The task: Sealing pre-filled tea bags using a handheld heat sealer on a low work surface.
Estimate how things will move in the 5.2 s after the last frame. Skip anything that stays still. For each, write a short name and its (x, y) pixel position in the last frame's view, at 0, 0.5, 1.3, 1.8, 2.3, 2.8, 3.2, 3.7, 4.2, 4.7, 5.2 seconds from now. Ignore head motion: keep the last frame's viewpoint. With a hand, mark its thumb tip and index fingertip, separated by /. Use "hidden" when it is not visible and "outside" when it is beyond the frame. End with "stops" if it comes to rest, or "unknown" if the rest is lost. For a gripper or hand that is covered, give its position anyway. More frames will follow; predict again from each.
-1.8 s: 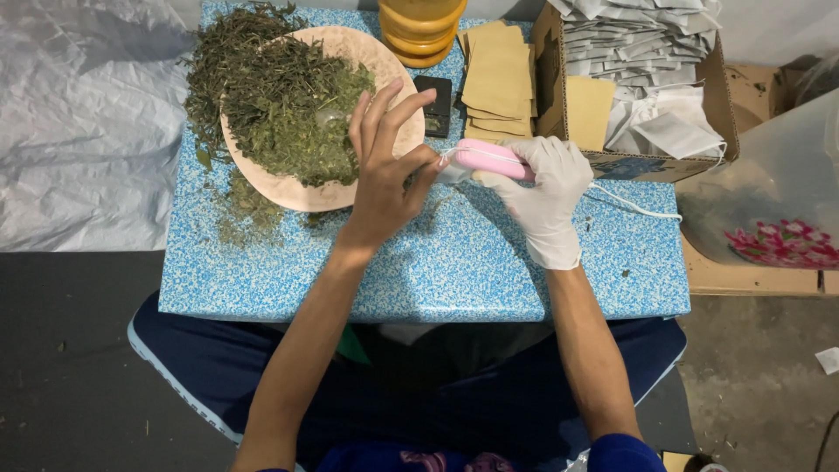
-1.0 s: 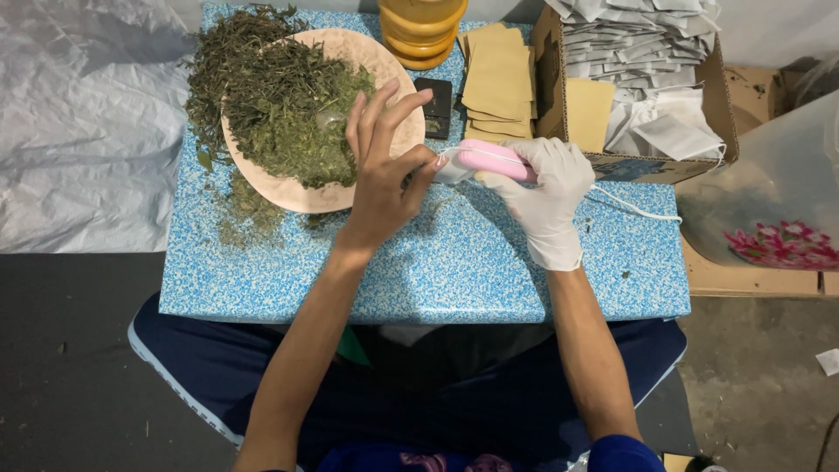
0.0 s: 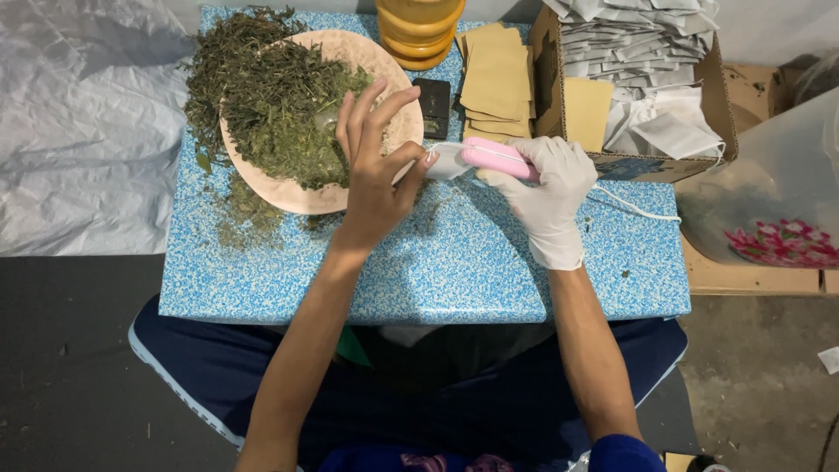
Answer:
pink handheld heat sealer: (503, 159) (507, 158) (513, 157) (516, 155) (532, 142) (508, 150) (500, 156) stops
white filled tea bag: (450, 161) (446, 158) (443, 154) (445, 153) (427, 137) (449, 152) (460, 165) (465, 168) (465, 173) stops
left hand: (441, 149)/(428, 166) (437, 147)/(426, 163) (430, 142)/(419, 164) (429, 142)/(420, 161) (406, 131)/(405, 151) (436, 147)/(426, 164) (453, 158)/(443, 167) (459, 163)/(450, 168) (461, 165)/(450, 171) stops
right hand: (470, 169)/(508, 155) (473, 169)/(509, 151) (478, 166)/(513, 144) (486, 165)/(517, 146) (499, 158)/(534, 122) (470, 179)/(507, 123) (464, 180)/(498, 133) (464, 185)/(493, 141) (463, 182)/(491, 145) (466, 183)/(493, 154) (463, 181)/(493, 153)

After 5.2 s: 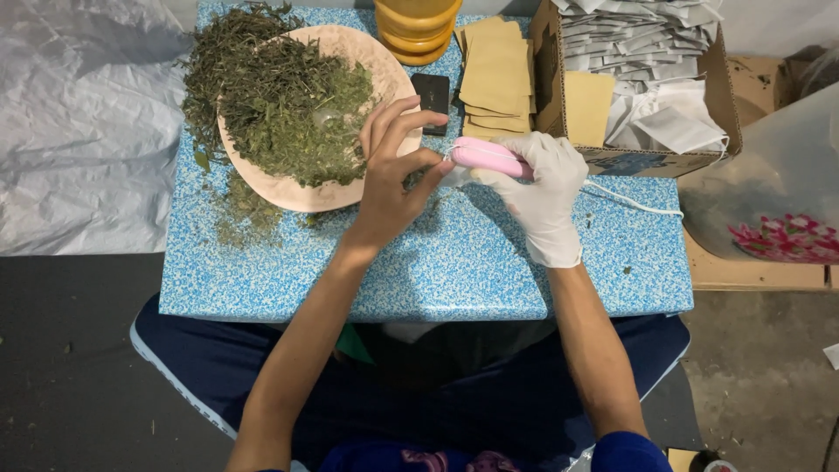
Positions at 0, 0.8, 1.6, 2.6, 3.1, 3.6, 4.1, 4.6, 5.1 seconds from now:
pink handheld heat sealer: (497, 156) (495, 157) (497, 156) (504, 154) (505, 153) (506, 153) (527, 143) (511, 143) (494, 155)
white filled tea bag: (461, 172) (457, 170) (453, 165) (442, 157) (437, 154) (434, 152) (405, 125) (422, 134) (454, 156)
left hand: (460, 160)/(445, 170) (454, 157)/(446, 164) (447, 151)/(440, 161) (434, 145)/(424, 163) (427, 142)/(419, 160) (422, 139)/(413, 158) (390, 125)/(387, 141) (406, 132)/(400, 147) (439, 148)/(429, 161)
right hand: (463, 178)/(494, 149) (464, 179)/(494, 149) (465, 176)/(494, 148) (471, 168)/(505, 148) (472, 168)/(506, 145) (474, 166)/(507, 142) (494, 156)/(528, 134) (473, 163)/(511, 119) (456, 181)/(492, 114)

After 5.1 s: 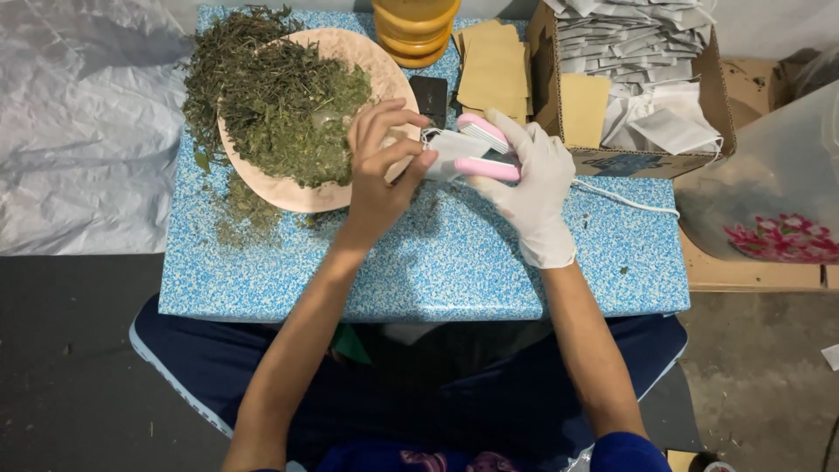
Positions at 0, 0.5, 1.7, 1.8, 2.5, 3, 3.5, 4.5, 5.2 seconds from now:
white filled tea bag: (454, 155) (467, 161) (462, 171) (461, 174) (458, 179) (455, 178) (452, 174) (441, 164) (436, 159)
left hand: (439, 147)/(429, 160) (454, 159)/(445, 163) (456, 158)/(448, 161) (458, 159)/(448, 163) (458, 162)/(442, 170) (458, 159)/(440, 170) (452, 155)/(436, 168) (442, 147)/(427, 161) (432, 143)/(418, 158)
right hand: (456, 180)/(491, 113) (448, 186)/(478, 144) (454, 179)/(483, 155) (457, 180)/(484, 155) (455, 177)/(483, 158) (455, 177)/(483, 156) (455, 174)/(484, 157) (461, 176)/(488, 155) (465, 173)/(492, 152)

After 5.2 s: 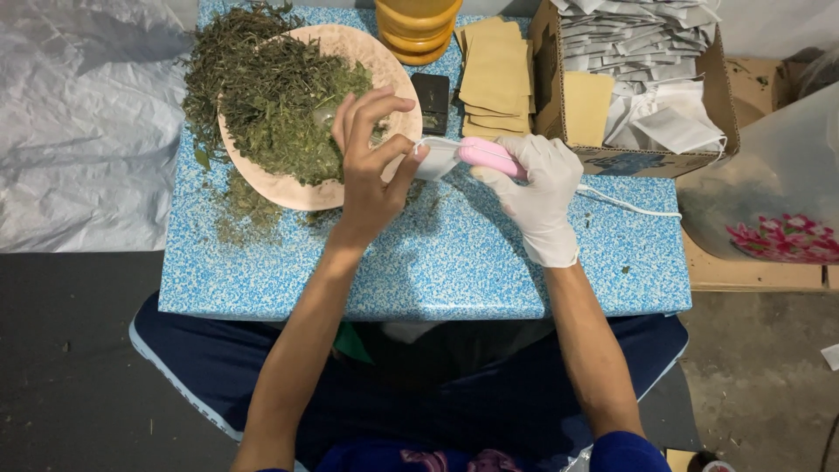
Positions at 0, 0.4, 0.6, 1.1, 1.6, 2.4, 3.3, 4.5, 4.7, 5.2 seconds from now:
pink handheld heat sealer: (497, 157) (500, 159) (506, 153) (521, 145) (493, 158) (480, 197) (484, 202) stops
white filled tea bag: (437, 159) (434, 159) (416, 139) (429, 150) (456, 202) (452, 209) stops
tan paper envelope: (494, 75) (494, 75) (494, 75) (494, 75) (494, 75) (494, 75) (494, 75) (495, 63) (494, 56) (500, 52)
left hand: (433, 142)/(419, 157) (426, 140)/(415, 156) (405, 133)/(399, 149) (411, 137)/(406, 147) (449, 180)/(452, 160) (431, 143)/(438, 143) (464, 106)/(467, 80) (478, 105)/(475, 76) (482, 101)/(471, 69) (470, 103)/(465, 75)
right hand: (466, 173)/(494, 151) (468, 174)/(496, 150) (474, 166)/(500, 147) (480, 169)/(513, 116) (465, 178)/(490, 139) (460, 229)/(475, 192) (477, 139)/(510, 77) (478, 115)/(522, 58) (484, 120)/(525, 56) (496, 124)/(517, 73)

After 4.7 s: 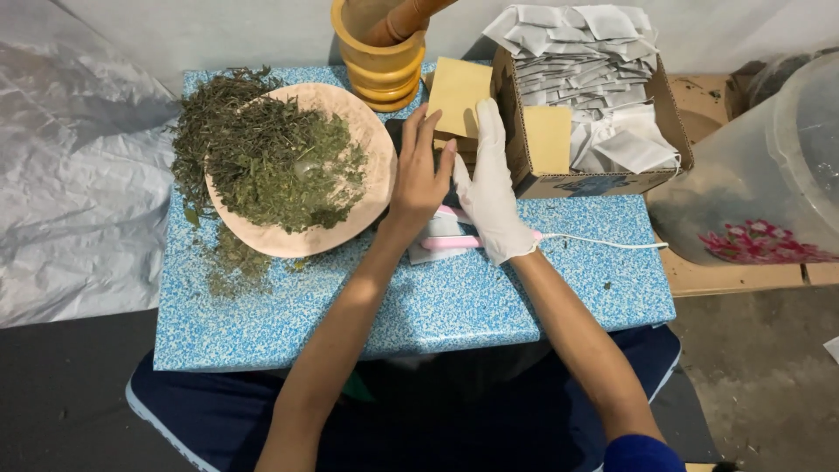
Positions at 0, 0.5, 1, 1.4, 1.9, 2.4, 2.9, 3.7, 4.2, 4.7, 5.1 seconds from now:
tan paper envelope: (459, 97) (462, 96) (427, 180) (420, 184) (414, 182) (410, 188) (409, 185) (434, 176) (409, 174) (392, 185) (409, 193)
left hand: (452, 139)/(440, 110) (441, 142)/(433, 118) (387, 182)/(388, 180) (385, 187)/(385, 189) (373, 190)/(376, 186) (373, 190)/(355, 171) (440, 228)/(420, 222) (422, 226)/(418, 227) (416, 221)/(420, 229) (419, 224)/(411, 245) (434, 230)/(425, 207)
right hand: (457, 155)/(489, 95) (467, 161)/(478, 115) (497, 183)/(493, 145) (468, 188)/(461, 182) (462, 186)/(460, 196) (453, 197)/(459, 211) (428, 219)/(421, 219) (437, 210)/(434, 210) (420, 214)/(423, 214) (420, 222)/(422, 220) (432, 214)/(435, 237)

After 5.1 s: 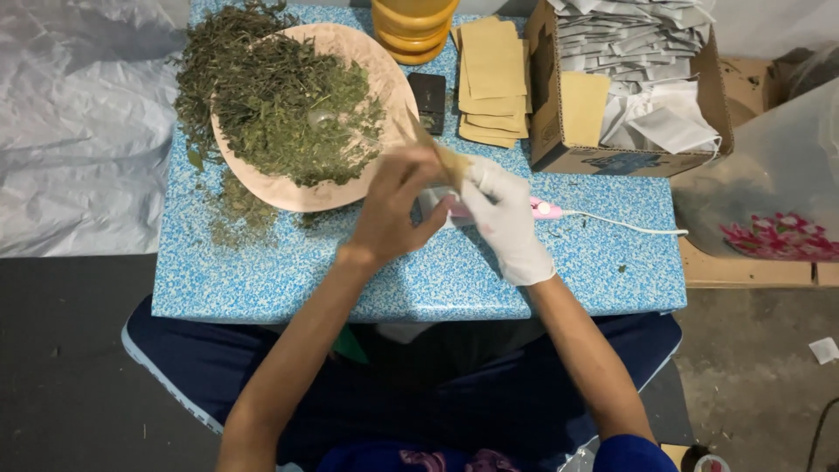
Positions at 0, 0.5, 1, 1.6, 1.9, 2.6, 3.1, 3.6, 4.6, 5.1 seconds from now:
white filled tea bag: (442, 207) (442, 207) (442, 207) (442, 207) (442, 207) (444, 209) (449, 195) (494, 162) (496, 178) (488, 190)
tan paper envelope: (437, 152) (431, 177) (438, 182) (442, 178) (413, 156) (409, 153) (407, 152) (411, 152) (422, 167) (434, 181)
left hand: (456, 195)/(448, 170) (445, 193)/(454, 135) (449, 191)/(461, 148) (472, 214)/(453, 137) (446, 183)/(410, 115) (445, 177)/(399, 114) (444, 174)/(398, 112) (446, 177)/(402, 113) (457, 204)/(429, 126) (460, 221)/(447, 144)
right hand: (457, 178)/(457, 202) (449, 187)/(453, 191) (455, 193)/(448, 187) (476, 181)/(462, 191) (484, 180)/(481, 170) (427, 232)/(443, 212) (455, 178)/(456, 186) (521, 129)/(513, 118) (512, 148)/(507, 132) (480, 167)/(491, 137)

